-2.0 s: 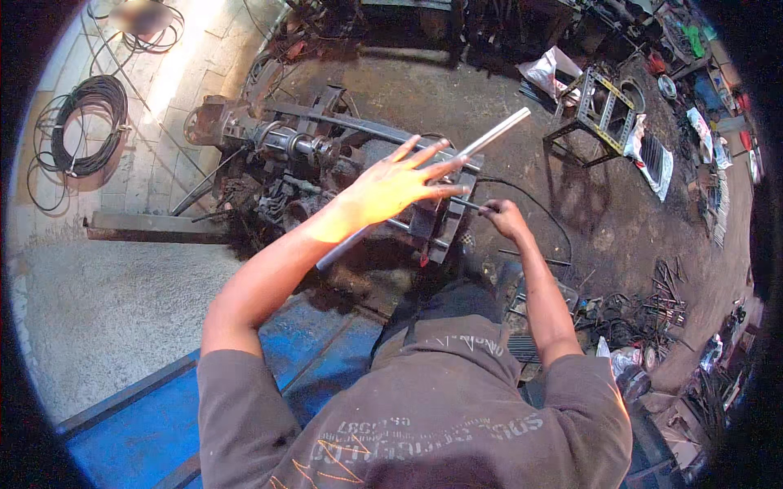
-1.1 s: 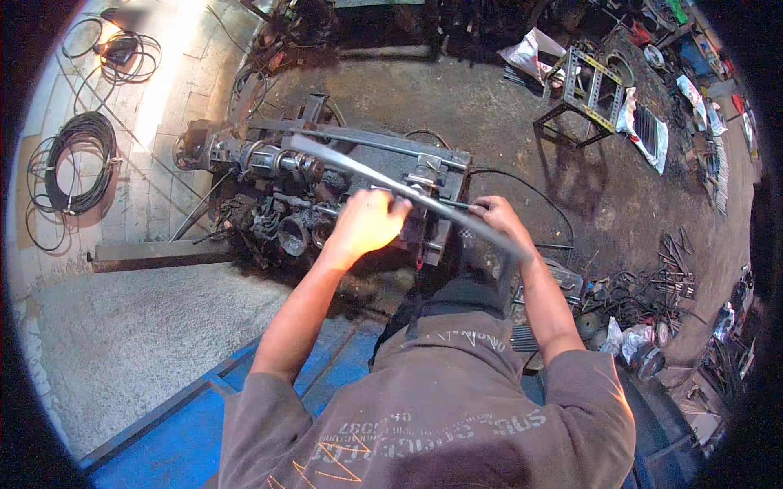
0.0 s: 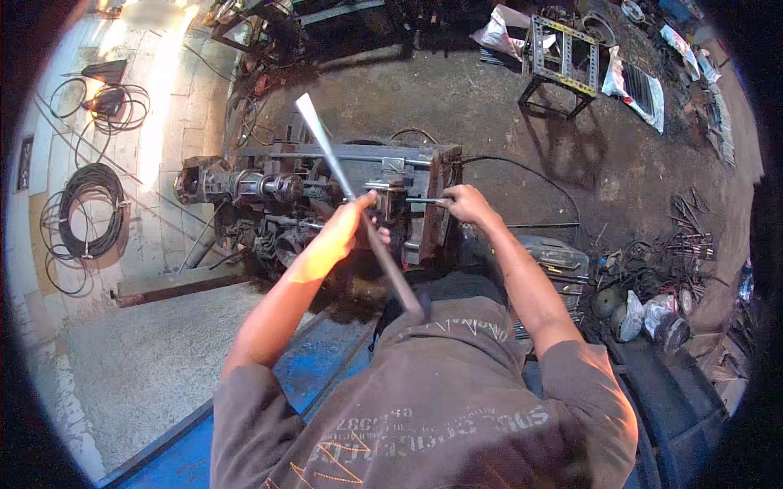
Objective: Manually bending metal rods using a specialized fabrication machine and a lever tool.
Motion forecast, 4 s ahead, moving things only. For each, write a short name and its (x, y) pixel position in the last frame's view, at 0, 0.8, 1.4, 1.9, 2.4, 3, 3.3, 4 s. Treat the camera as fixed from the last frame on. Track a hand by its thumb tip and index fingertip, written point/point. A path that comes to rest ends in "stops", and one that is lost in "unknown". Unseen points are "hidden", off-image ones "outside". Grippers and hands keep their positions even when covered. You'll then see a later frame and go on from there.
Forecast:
long silver T-handle lever bar: (360, 210) (343, 218) (358, 197) (381, 196) (378, 182) (364, 200) (362, 206) (377, 204)
left hand: (372, 189)/(376, 213) (367, 210)/(364, 196) (313, 176)/(301, 138) (326, 196)/(303, 192) (454, 289)/(458, 285) (313, 286)/(324, 279) (317, 257)/(317, 254) (497, 191)/(478, 184)

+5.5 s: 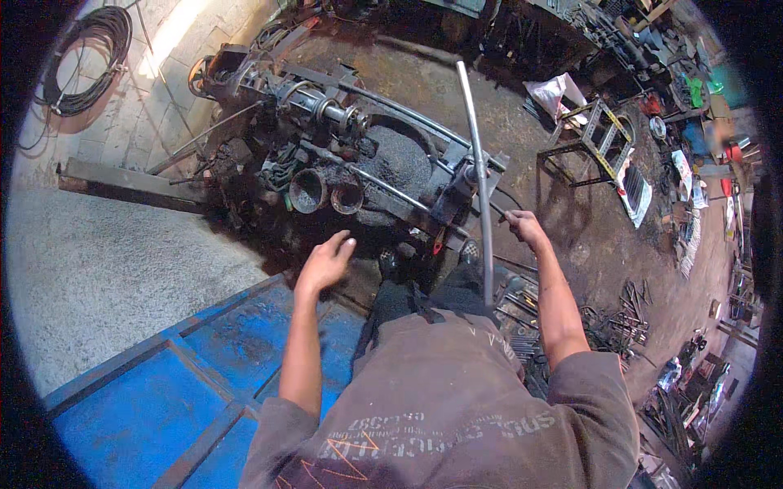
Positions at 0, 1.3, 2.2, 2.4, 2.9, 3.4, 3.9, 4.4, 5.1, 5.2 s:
long silver T-handle lever bar: (481, 177) (481, 177) (463, 158) (458, 160) (456, 161) (467, 156) (472, 160) stops
thin metal rod: (497, 210) (483, 199) stops
left hand: (354, 240)/(347, 231) (373, 196)/(332, 171) (378, 214)/(356, 214) (367, 191)/(354, 194) (363, 161)/(361, 167) (377, 112)/(374, 121) (383, 91)/(379, 85) (333, 96)/(353, 104) (320, 100)/(330, 119) (321, 100)/(328, 119)
right hand: (507, 214)/(503, 223) (487, 208)/(485, 209) (508, 69)/(502, 72) (527, 82)/(533, 94) (558, 113)/(561, 126) (585, 175)/(580, 186) (578, 206)/(571, 212) (588, 209)/(571, 219) (584, 223)/(568, 233) (582, 224)/(566, 234)

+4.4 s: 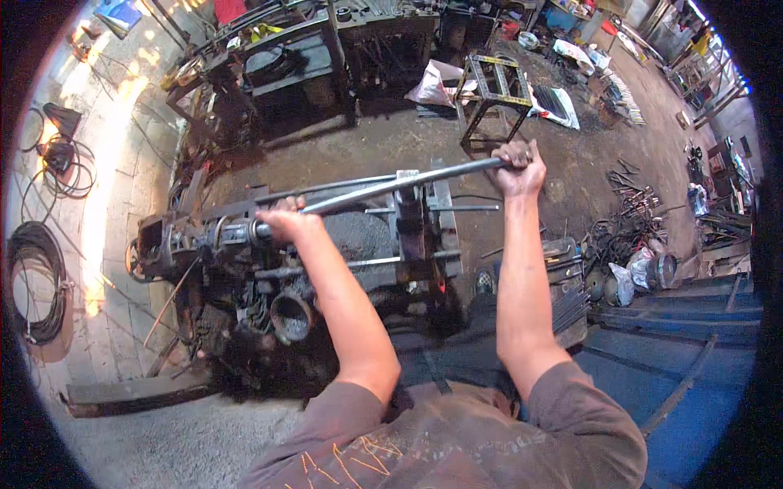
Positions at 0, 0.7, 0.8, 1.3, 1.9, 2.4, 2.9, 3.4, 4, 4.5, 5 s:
small wooden-handled brush: hidden hidden hidden hidden hidden hidden (435, 277) (403, 231) (390, 225) (373, 230) (398, 224)
left hand: (249, 215)/(271, 211) (239, 225)/(258, 237) (239, 224)/(256, 238) (246, 235)/(266, 235) (357, 338)/(366, 330) (298, 327)/(310, 323) (285, 327)/(296, 328) (306, 292)/(317, 292) (305, 320)/(318, 317) (306, 323)/(317, 322) (286, 304)/(298, 305)
right hand: (534, 137)/(529, 157) (542, 148)/(537, 169) (541, 152)/(536, 171) (530, 146)/(531, 166) (439, 245)/(441, 255) (422, 280)/(430, 274) (433, 285)/(430, 286) (405, 256)/(410, 255) (387, 242)/(394, 243) (384, 250)/(391, 250) (394, 244)/(400, 250)

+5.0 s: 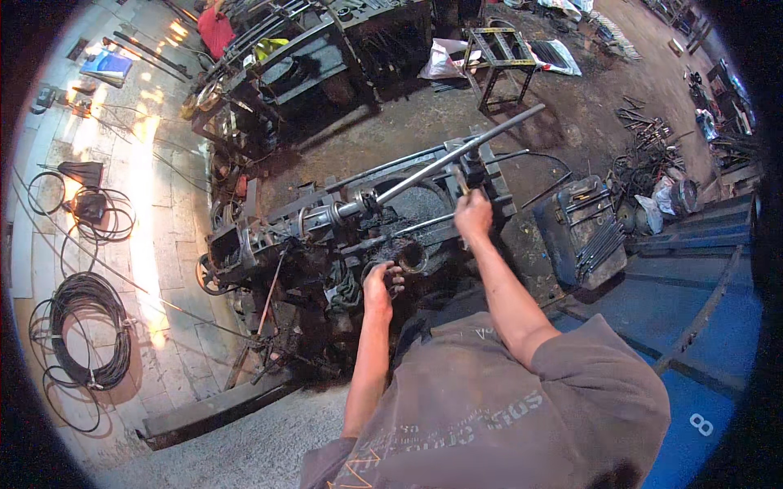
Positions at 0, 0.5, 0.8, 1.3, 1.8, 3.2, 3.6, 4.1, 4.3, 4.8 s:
long silver T-handle lever bar: (465, 148) (465, 148) (467, 150) (460, 149) (455, 154) (447, 159) (450, 177) (471, 151) (471, 150) (460, 152)
small wooden-handled brush: (461, 181) (489, 229) hidden hidden hidden hidden hidden hidden hidden hidden
left hand: (383, 264)/(393, 264) (366, 230)/(374, 229) (369, 210)/(365, 210) (354, 213)/(361, 196) (358, 197)/(370, 202) (415, 243)/(429, 246) (519, 252)/(532, 252) (481, 259)/(488, 255) (485, 251)/(491, 248) (476, 245)/(481, 242)
right hand: (462, 197)/(467, 202) (499, 237)/(496, 240) (485, 227)/(478, 232) (548, 129)/(537, 132) (526, 97)/(528, 109) (469, 76)/(463, 79) (383, 120)/(387, 117) (506, 189)/(499, 186) (513, 173)/(495, 171) (510, 159)/(513, 161)

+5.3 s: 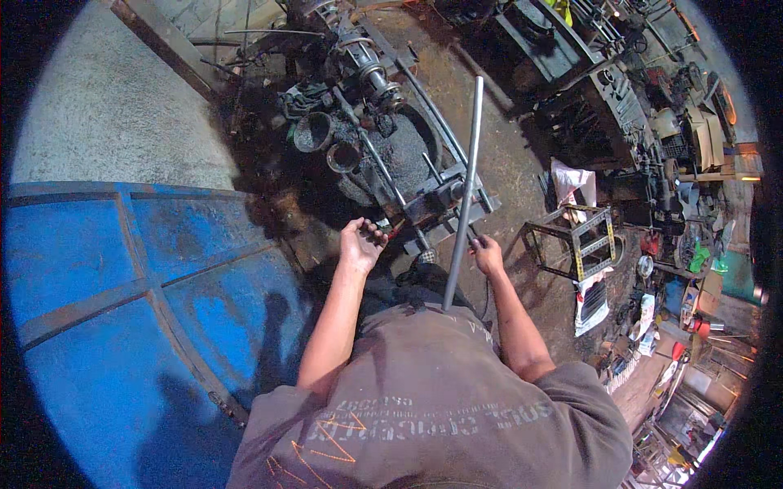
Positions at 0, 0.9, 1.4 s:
left hand: (363, 218)/(366, 223) (337, 231)/(341, 235) (312, 250)/(319, 254)
right hand: (474, 240)/(472, 244) (477, 186)/(469, 172) (485, 189)/(477, 189)

